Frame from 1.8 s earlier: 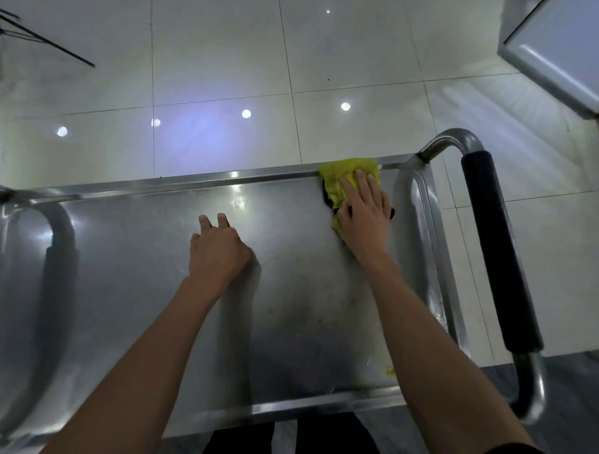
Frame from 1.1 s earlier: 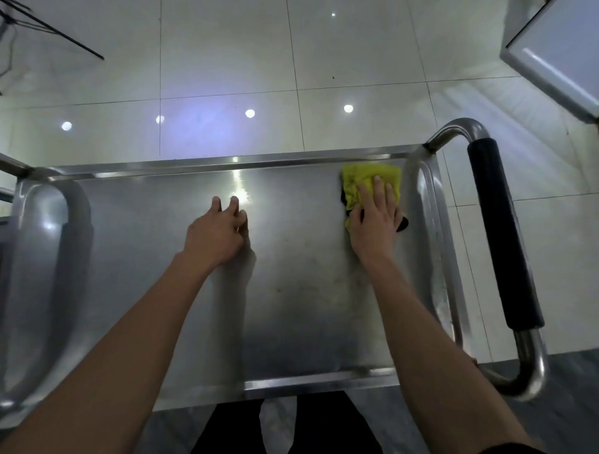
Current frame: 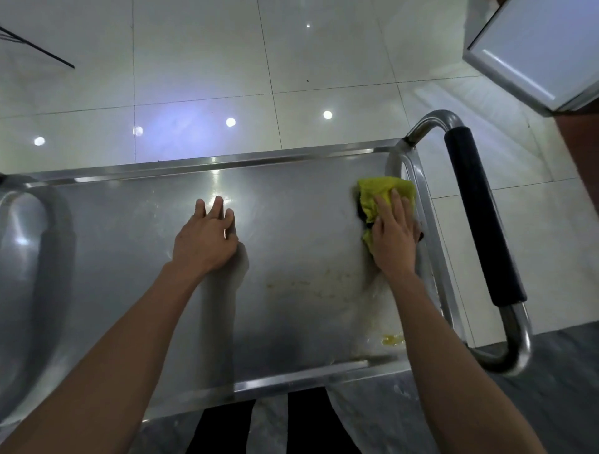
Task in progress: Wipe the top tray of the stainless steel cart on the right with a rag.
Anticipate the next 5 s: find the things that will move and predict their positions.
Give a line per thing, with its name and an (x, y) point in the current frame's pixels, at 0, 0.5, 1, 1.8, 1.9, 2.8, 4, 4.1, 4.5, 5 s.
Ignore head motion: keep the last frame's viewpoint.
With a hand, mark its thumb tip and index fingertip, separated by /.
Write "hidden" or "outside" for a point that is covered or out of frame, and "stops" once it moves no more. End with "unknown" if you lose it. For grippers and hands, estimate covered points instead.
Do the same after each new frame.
yellow-green rag with black trim: (387, 203) (403, 208) (314, 227) (392, 240) (412, 238) (273, 278) (405, 279) (395, 283) (304, 300) (368, 308)
left hand: (227, 229)/(226, 221) (230, 246)/(227, 228) (221, 260)/(225, 243) (231, 256)/(227, 237) (234, 255)/(228, 237) (225, 272)/(225, 242) (247, 327)/(240, 291) stops
right hand: (379, 222)/(378, 198) (393, 223)/(394, 201) (304, 248)/(305, 225) (385, 258)/(382, 235) (402, 255)/(403, 233) (264, 311)/(260, 284) (391, 302)/(392, 275) (383, 309)/(382, 279) (296, 331)/(289, 301) (366, 341)/(359, 309)

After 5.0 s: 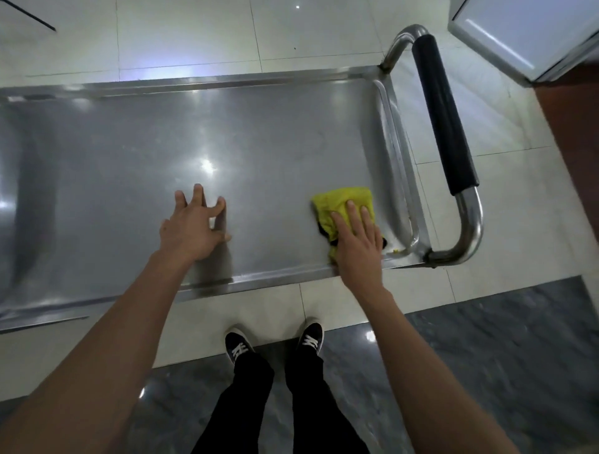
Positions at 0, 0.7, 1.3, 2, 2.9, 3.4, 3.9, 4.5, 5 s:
yellow-green rag with black trim: (345, 214) (346, 236) (249, 255) (388, 239) (388, 216) (382, 142) (379, 88) (385, 98) (402, 185)
left hand: (230, 234)/(222, 203) (233, 235)/(224, 201) (214, 230)/(221, 204) (222, 236)/(223, 206) (322, 223)/(330, 180) (324, 221)/(330, 174) (326, 218)/(333, 172) stops
right hand: (343, 246)/(337, 216) (335, 262)/(334, 235) (244, 293)/(237, 260) (379, 262)/(378, 237) (379, 232)/(380, 212) (372, 162)/(372, 136) (370, 102)/(369, 81) (375, 115)/(375, 93) (391, 205)/(392, 181)

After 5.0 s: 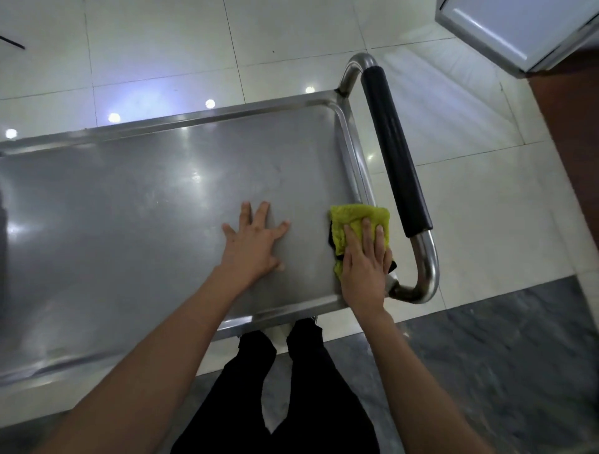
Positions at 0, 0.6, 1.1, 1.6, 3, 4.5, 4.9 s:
yellow-green rag with black trim: (359, 232) (351, 261) (325, 162) (312, 120) (312, 278) (272, 181) (278, 239)
left hand: (281, 265)/(285, 219) (283, 267)/(284, 218) (283, 275)/(282, 217) (280, 233)/(271, 188) (266, 222)/(256, 186) (249, 224)/(236, 184) (228, 267)/(222, 226)
right hand: (348, 254)/(350, 227) (341, 278)/(341, 254) (312, 178)/(311, 157) (302, 133)/(299, 116) (304, 300)/(301, 275) (266, 208)/(259, 181) (270, 261)/(263, 234)

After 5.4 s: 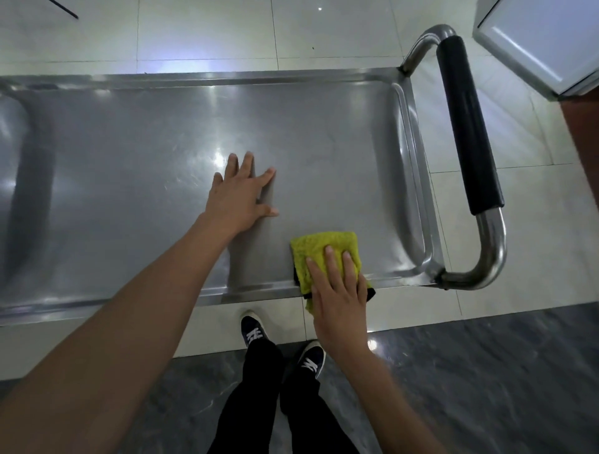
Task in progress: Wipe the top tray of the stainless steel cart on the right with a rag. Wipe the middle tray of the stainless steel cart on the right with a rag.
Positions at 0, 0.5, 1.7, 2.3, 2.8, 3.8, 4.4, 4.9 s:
yellow-green rag with black trim: (328, 262) (306, 190) (295, 187) (289, 252) (291, 254) (182, 396) (160, 346) (145, 295)
left hand: (277, 211)/(269, 167) (256, 212)/(247, 175) (258, 202)/(249, 165) (257, 206)/(247, 171) (252, 236)/(244, 216) (109, 420)/(107, 384) (97, 380)/(96, 357) (108, 317)/(105, 301)
right hand: (319, 292)/(314, 261) (295, 212)/(292, 184) (286, 207)/(283, 187) (275, 282)/(279, 258) (286, 277)/(283, 260) (184, 416)/(176, 397) (163, 358)/(155, 345) (149, 302)/(142, 293)

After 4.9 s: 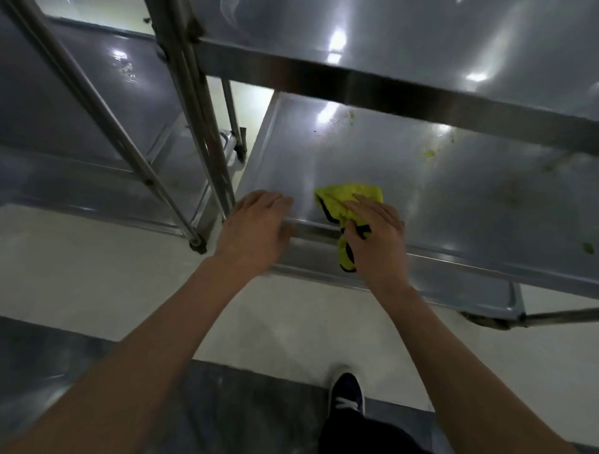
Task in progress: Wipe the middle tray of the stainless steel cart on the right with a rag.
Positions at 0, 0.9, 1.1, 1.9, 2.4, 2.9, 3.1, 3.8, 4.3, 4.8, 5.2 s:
yellow-green rag with black trim: (350, 212) (299, 202) (299, 201) (278, 199) (275, 196) (292, 198) (333, 205) (343, 210) (402, 224) (420, 230) (451, 237)
left hand: (282, 229)/(285, 206) (271, 218)/(269, 219) (269, 222)/(261, 231) (256, 234)/(264, 233) (256, 241)/(262, 230) (258, 240)/(258, 235) (259, 239)/(259, 236) (271, 237)/(263, 241) (289, 236)/(277, 242) (339, 245)/(326, 247) (337, 247)/(329, 245)
right hand: (350, 226)/(346, 207) (296, 210)/(294, 189) (294, 207)/(295, 183) (276, 211)/(274, 191) (274, 206)/(268, 193) (294, 211)/(287, 200) (331, 216)/(328, 203) (340, 222)/(337, 211) (398, 235)/(395, 223) (417, 241)/(414, 228) (443, 245)/(441, 231)

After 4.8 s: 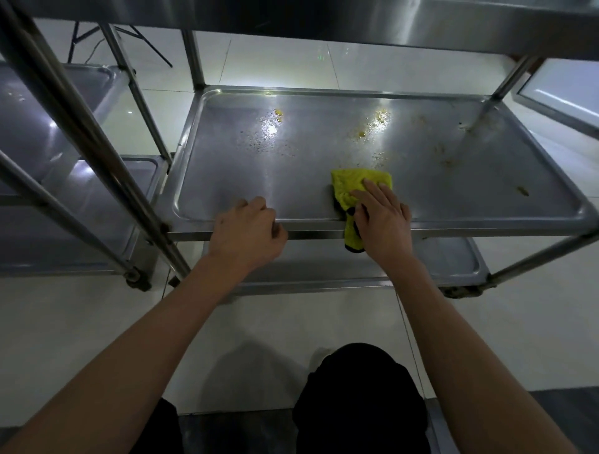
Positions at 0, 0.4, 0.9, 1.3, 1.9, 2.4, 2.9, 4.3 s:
yellow-green rag with black trim: (361, 195) (393, 195) (313, 177) (227, 163) (208, 158) (290, 156) (389, 154) (222, 132)
left hand: (279, 225)/(266, 231) (277, 228)/(269, 229) (232, 221)/(228, 222) (205, 228)/(210, 218) (209, 218)/(212, 217) (248, 188)/(238, 198) (265, 183)/(255, 187) (244, 197)/(238, 194)
right hand: (361, 206)/(355, 195) (386, 205)/(382, 193) (298, 189)/(299, 175) (217, 178)/(212, 160) (205, 168)/(198, 158) (287, 165)/(283, 153) (382, 162)/(381, 150) (218, 140)/(209, 132)

